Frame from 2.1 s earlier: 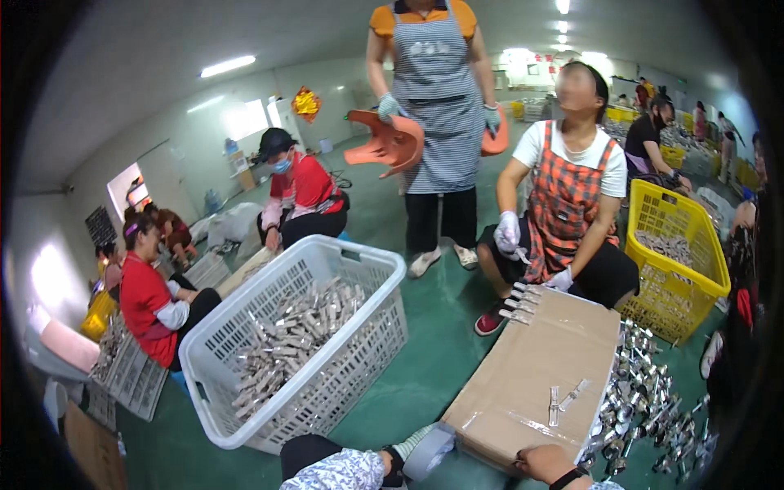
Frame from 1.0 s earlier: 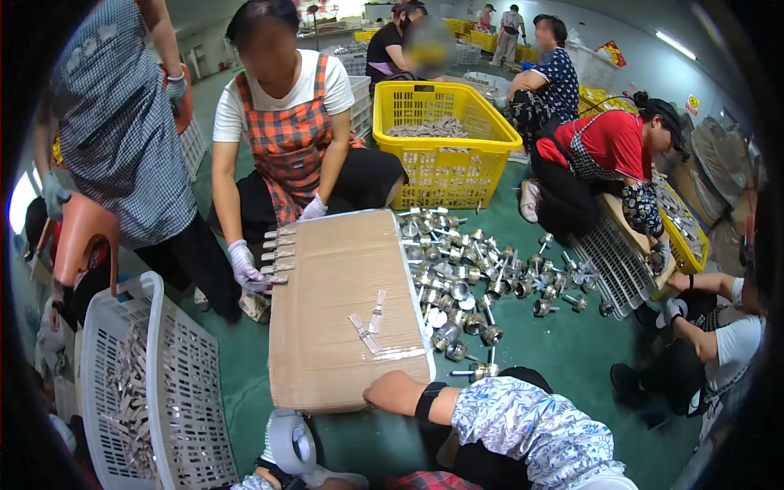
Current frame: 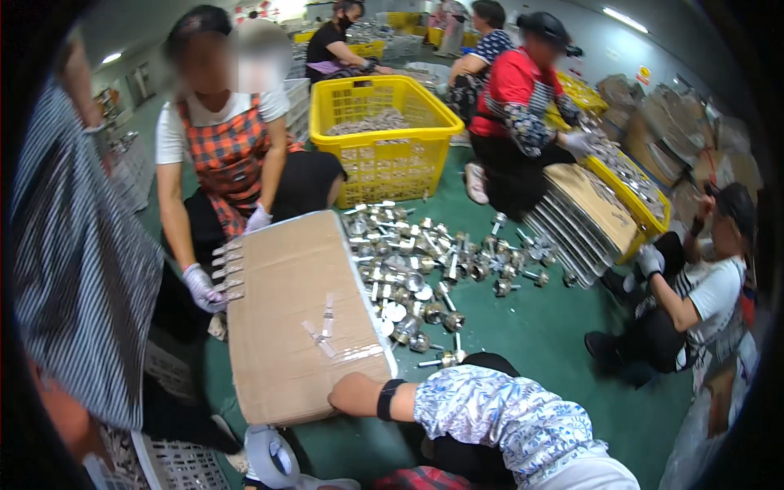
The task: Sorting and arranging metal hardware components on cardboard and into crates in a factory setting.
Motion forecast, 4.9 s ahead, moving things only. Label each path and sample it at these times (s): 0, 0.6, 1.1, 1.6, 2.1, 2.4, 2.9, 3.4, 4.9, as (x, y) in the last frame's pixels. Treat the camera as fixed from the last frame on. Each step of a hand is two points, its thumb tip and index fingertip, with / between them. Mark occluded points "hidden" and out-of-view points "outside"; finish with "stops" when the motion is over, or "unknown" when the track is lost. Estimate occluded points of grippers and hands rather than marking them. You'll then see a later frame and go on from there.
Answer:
roll of clear tape: (273, 458) (274, 440) (273, 447) (271, 454) (270, 460) (286, 453) (286, 449) (288, 445) hidden
left hand: (286, 456)/(278, 447) (289, 452)/(276, 437) (298, 445)/(283, 436) (289, 446)/(276, 437) (286, 441)/(278, 436) (281, 436)/(283, 435) (287, 431)/(288, 433) (293, 433)/(290, 430) (270, 434)/(262, 430)
right hand: (339, 404)/(344, 400) (329, 401)/(330, 401) (327, 403)/(325, 401) (323, 407)/(321, 403) (317, 406)/(324, 404) (355, 400)/(358, 393) (349, 398)/(353, 390) (353, 391)/(356, 390) (319, 403)/(315, 398)

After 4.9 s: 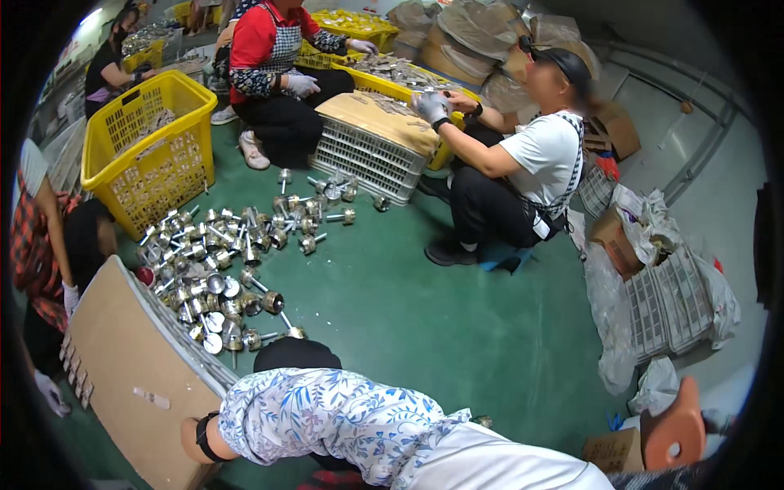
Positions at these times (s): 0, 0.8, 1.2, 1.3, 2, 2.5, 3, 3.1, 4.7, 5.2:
right hand: (209, 451)/(204, 447) (211, 449)/(207, 447) (211, 451)/(209, 448) (212, 449)/(210, 446) (211, 448)/(214, 446) (214, 446)/(216, 444) (215, 433)/(220, 432) (216, 438)/(218, 436) (213, 446)/(217, 444) (217, 437)/(219, 436)

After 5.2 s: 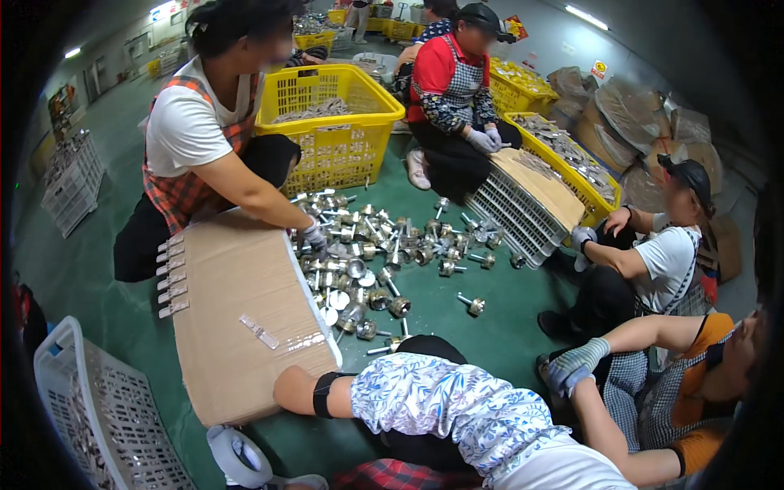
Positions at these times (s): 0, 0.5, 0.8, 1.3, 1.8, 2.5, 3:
left hand: (234, 440)/(235, 440) (231, 445)/(232, 446) (231, 446)/(232, 446) (227, 443)/(228, 444) (237, 449)/(229, 444) (248, 458)/(227, 439) (236, 432)/(228, 430)

